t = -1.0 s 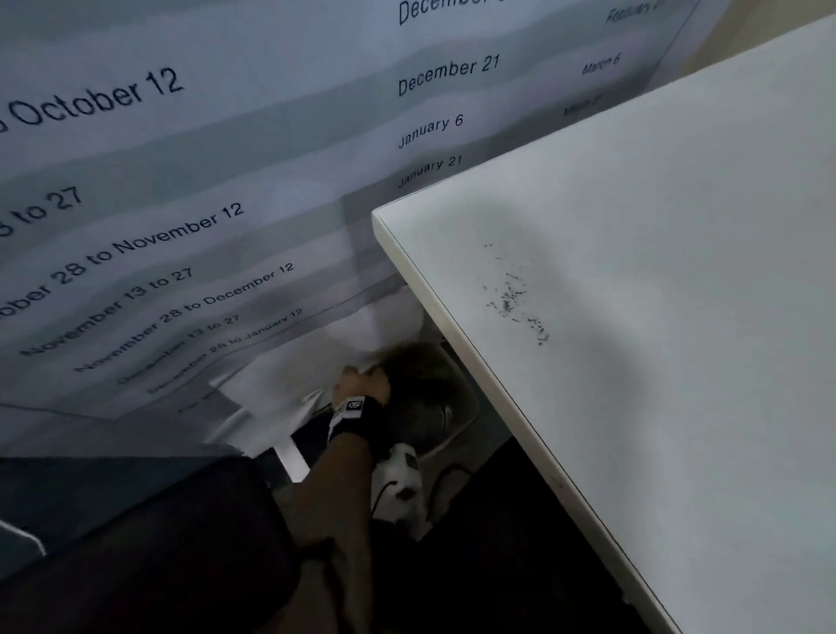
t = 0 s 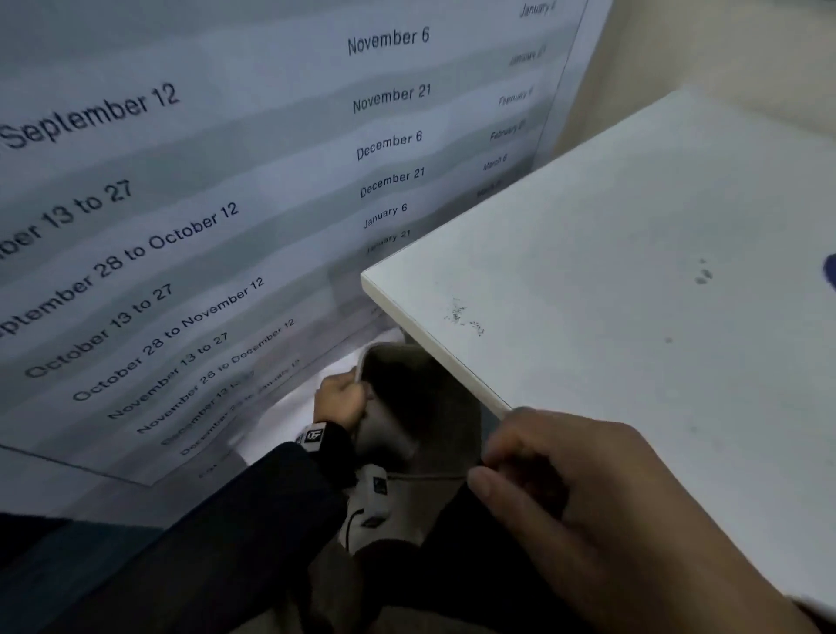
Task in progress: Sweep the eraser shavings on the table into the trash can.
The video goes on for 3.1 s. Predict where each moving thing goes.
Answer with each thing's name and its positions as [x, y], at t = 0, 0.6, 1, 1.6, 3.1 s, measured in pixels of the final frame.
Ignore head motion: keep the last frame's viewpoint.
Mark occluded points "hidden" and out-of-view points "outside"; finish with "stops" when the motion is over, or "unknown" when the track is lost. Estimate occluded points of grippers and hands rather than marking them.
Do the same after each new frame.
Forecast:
small beige trash can: hidden [431, 415] [416, 414] [410, 403] [361, 363]

